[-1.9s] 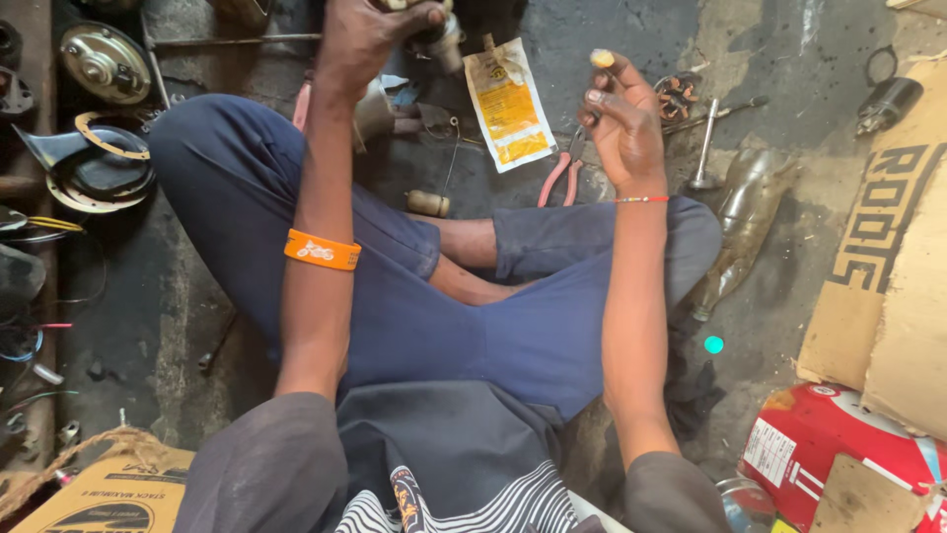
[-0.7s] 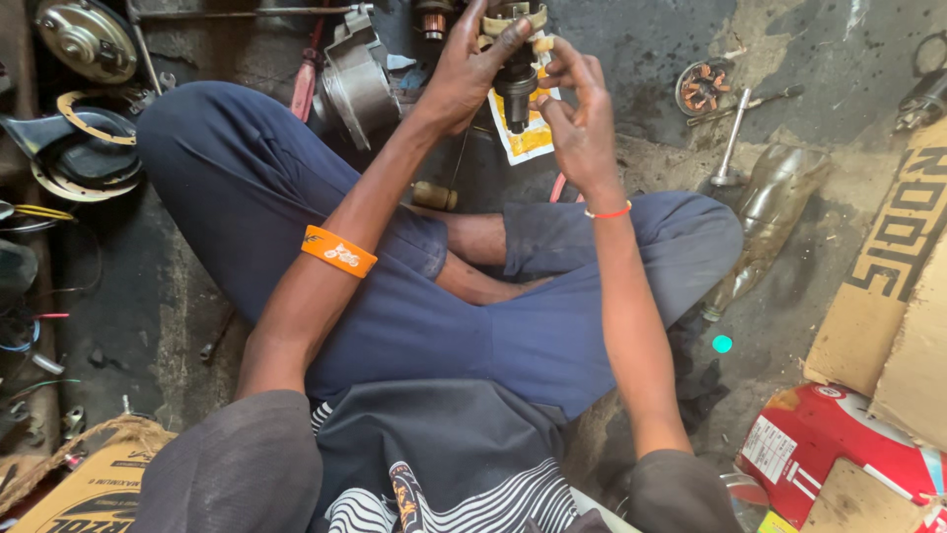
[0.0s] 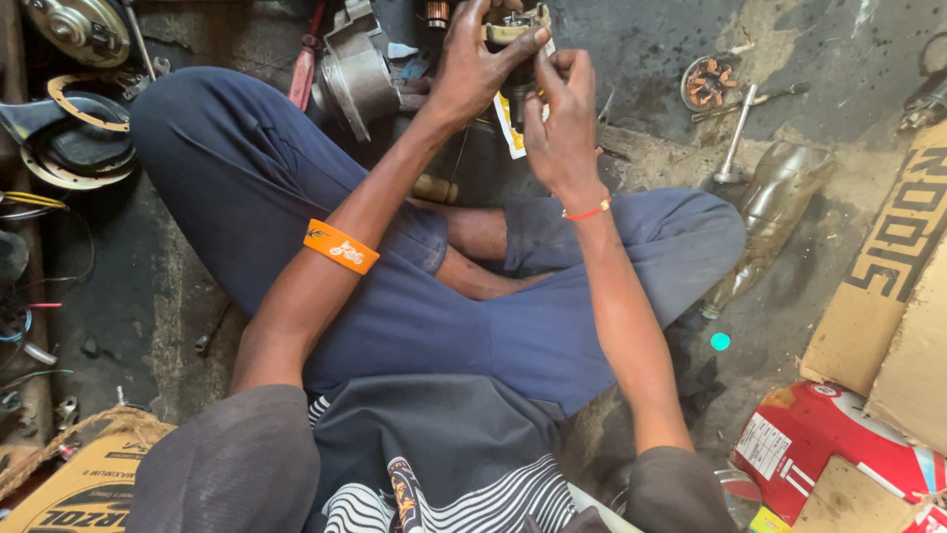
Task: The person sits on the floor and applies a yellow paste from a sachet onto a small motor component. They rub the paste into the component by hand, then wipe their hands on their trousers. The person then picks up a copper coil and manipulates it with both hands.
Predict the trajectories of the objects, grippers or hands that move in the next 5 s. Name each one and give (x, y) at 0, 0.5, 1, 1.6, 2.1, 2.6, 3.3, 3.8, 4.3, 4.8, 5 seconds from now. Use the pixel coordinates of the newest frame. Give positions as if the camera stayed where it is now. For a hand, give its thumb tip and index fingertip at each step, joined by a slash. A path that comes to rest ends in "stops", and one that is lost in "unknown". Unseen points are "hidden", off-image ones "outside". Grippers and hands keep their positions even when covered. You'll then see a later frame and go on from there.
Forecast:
starter motor drive gear assembly with cream plastic housing: (518, 62) (519, 68) (507, 60) (509, 74) (521, 74) (533, 55) (526, 71) (529, 77) (521, 86) stops
left hand: (543, 36)/(514, 9) (542, 41)/(529, 20) (532, 27)/(514, 19) (517, 20)/(538, 37) (535, 124)/(541, 61) (559, 111)/(523, 8) (522, 39)/(544, 51) (510, 34)/(541, 67) (484, 12)/(557, 73) (498, 20)/(547, 65) (503, 19)/(554, 67)
right hand: (535, 97)/(533, 54) (558, 84)/(546, 43) (557, 94)/(534, 68) (555, 77)/(602, 12) (569, 93)/(616, 24) (603, 69)/(617, 24) (638, 65)/(559, 66) (582, 110)/(543, 63) (630, 85)/(547, 69) (675, 83)/(567, 82) (642, 104)/(563, 84)

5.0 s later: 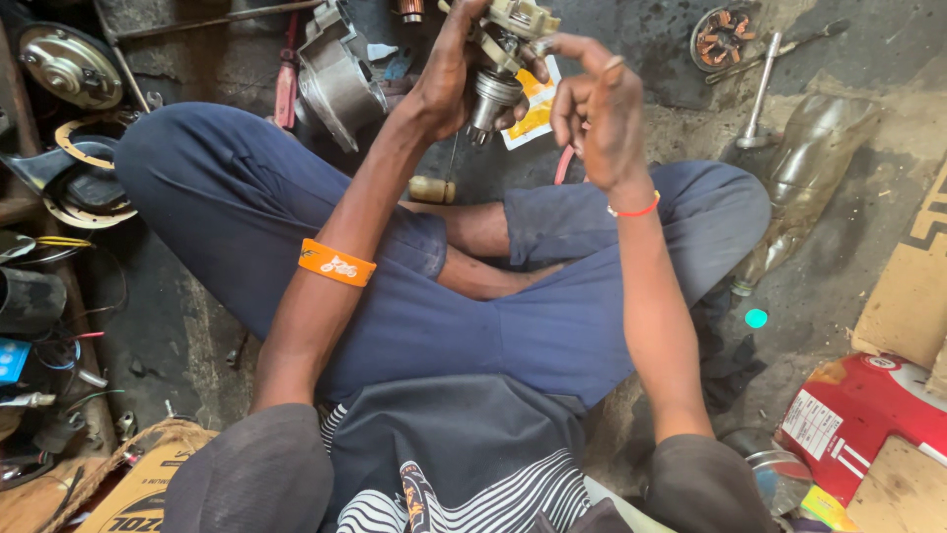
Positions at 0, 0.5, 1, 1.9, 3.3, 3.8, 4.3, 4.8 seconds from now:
starter motor drive gear assembly with cream plastic housing: (503, 62) (505, 76) (497, 67) (523, 94) (527, 26) stops
left hand: outside/(536, 34) (490, 2)/(550, 69) outside/(545, 61) (512, 5)/(552, 93) (542, 79)/(538, 20) (535, 74)/outside (535, 68)/(504, 1) (532, 66)/outside
right hand: (620, 68)/(543, 52) (536, 100)/(527, 48) (553, 100)/(559, 69) (546, 73)/outside (650, 16)/(552, 25) (587, 54)/(533, 22) (626, 53)/(530, 42) (602, 42)/(547, 36)

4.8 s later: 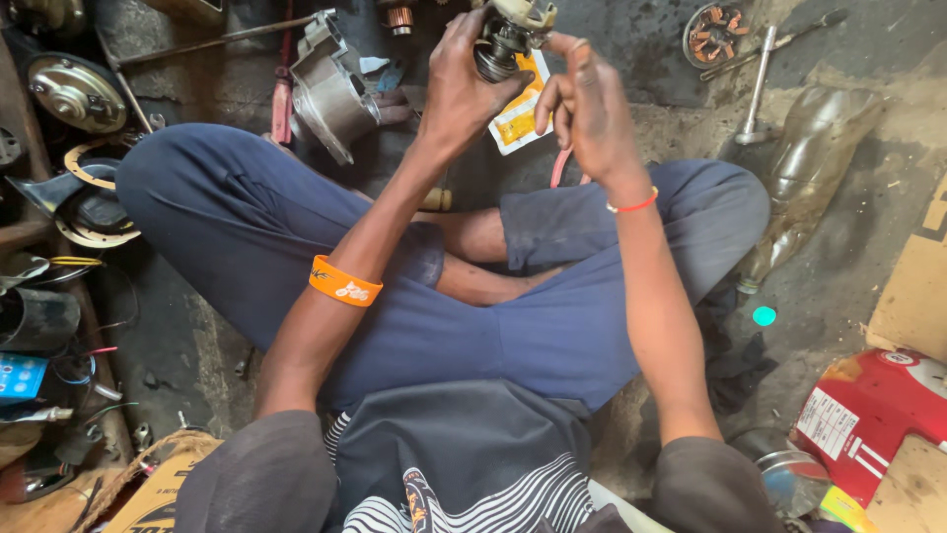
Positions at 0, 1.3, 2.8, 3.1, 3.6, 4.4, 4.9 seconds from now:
starter motor drive gear assembly with cream plastic housing: (509, 36) (516, 33) (521, 50) (508, 43) (504, 46) (514, 44) (505, 61)
left hand: (522, 73)/(495, 4) (513, 75)/(498, 1) (521, 100)/(513, 32) (507, 77)/(495, 22) (491, 56)/(503, 68) (547, 82)/(529, 64) (467, 2)/(530, 66)
right hand: (585, 50)/(534, 43) (528, 79)/(545, 57) (507, 106)/(525, 38) (506, 108)/(512, 40) (552, 73)/(576, 7) (624, 43)/outside (546, 101)/(547, 54)

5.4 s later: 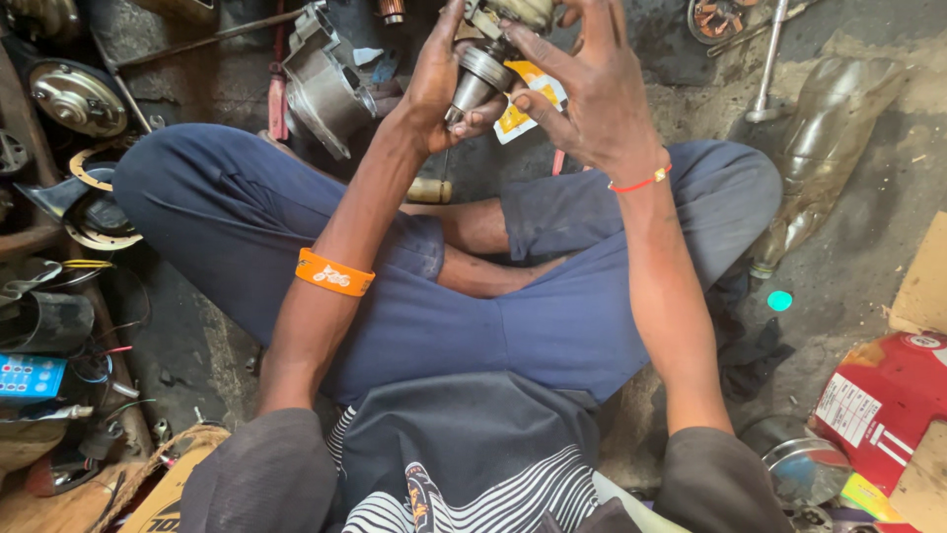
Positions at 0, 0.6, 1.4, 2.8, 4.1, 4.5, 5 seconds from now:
starter motor drive gear assembly with cream plastic housing: (494, 47) (485, 37) (492, 35) (495, 25) (515, 18) (519, 26) (511, 17)
left hand: outside/(513, 61) outside/(512, 50) outside/(507, 60) outside/(495, 26) (499, 14)/(495, 0) (495, 9)/(500, 1) (482, 6)/(490, 4)
right hand: (506, 103)/(512, 30) (624, 27)/(529, 22) (585, 53)/(502, 22) (629, 31)/(519, 26) (589, 46)/outside (599, 28)/outside (601, 44)/(529, 14)

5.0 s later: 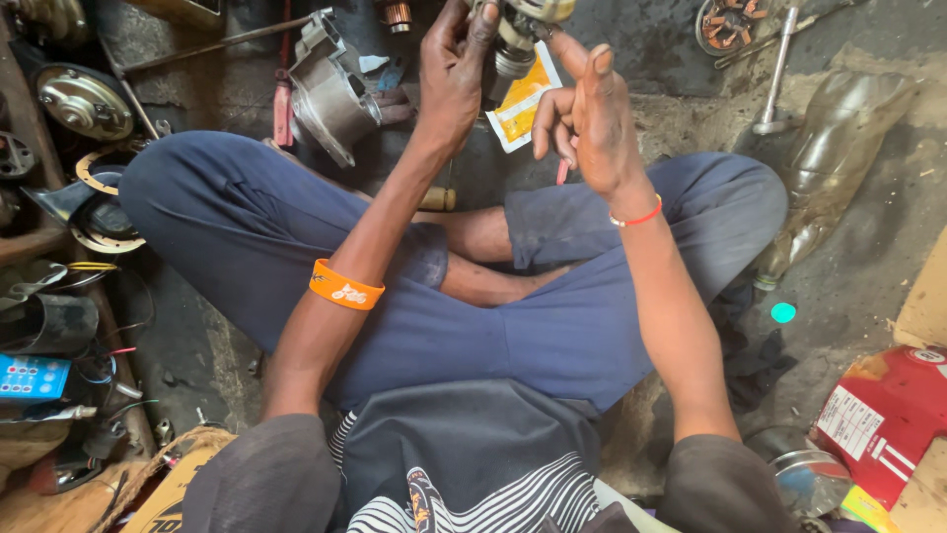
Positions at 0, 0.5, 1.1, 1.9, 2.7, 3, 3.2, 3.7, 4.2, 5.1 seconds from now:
starter motor drive gear assembly with cream plastic housing: (519, 27) (523, 25) (530, 25) (530, 25) (507, 43) (495, 46) (501, 46) (505, 51) (500, 52) (502, 59)
left hand: (490, 15)/(499, 13) (502, 17)/(492, 18) (508, 27)/(503, 20) (508, 29)/(493, 22) (479, 8)/(491, 16) (457, 10)/(481, 13) (469, 10)/(488, 10) (479, 16)/(493, 14) (466, 13)/(494, 23) (468, 20)/(493, 25)
right hand: (610, 59)/(538, 25) (616, 53)/(536, 26) (619, 53)/(549, 31) (610, 48)/(528, 31) (683, 28)/(591, 44) (583, 75)/(552, 33) (543, 101)/(541, 28) (527, 89)/(549, 40) (531, 89)/(541, 37) (648, 36)/(524, 55)

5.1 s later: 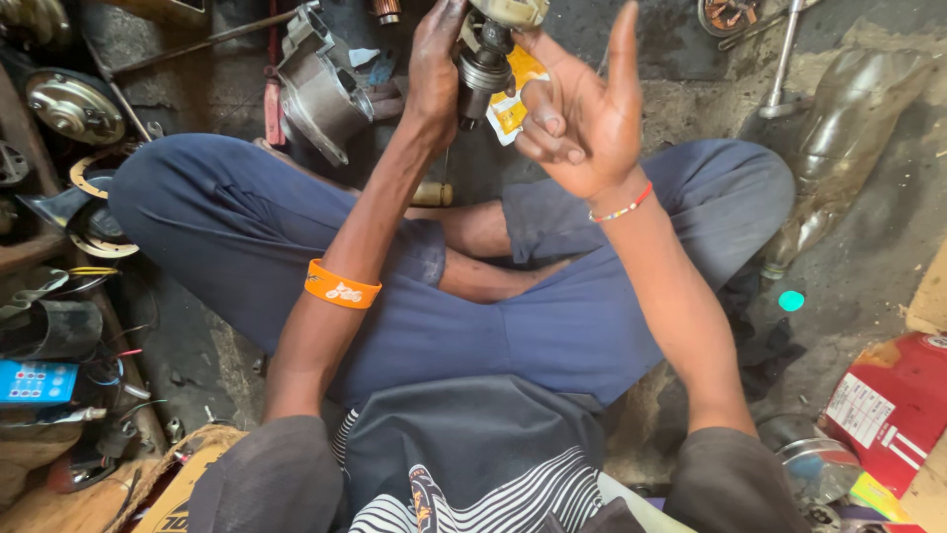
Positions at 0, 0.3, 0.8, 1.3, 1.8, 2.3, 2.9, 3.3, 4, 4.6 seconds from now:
starter motor drive gear assembly with cream plastic housing: (493, 44) (480, 37) (478, 38) (486, 20) outside (530, 20) (533, 18) stops
left hand: (456, 4)/(482, 8) outside/(468, 6) outside/(488, 4) outside outside (499, 61)/outside (492, 64)/outside (493, 57)/outside (497, 51)/outside (503, 47)/outside
right hand: (644, 14)/(513, 41) (676, 31)/(526, 38) (713, 7)/(564, 3) (514, 73)/outside (533, 49)/outside (559, 69)/outside (567, 69)/outside (565, 58)/outside (562, 63)/outside (560, 62)/outside

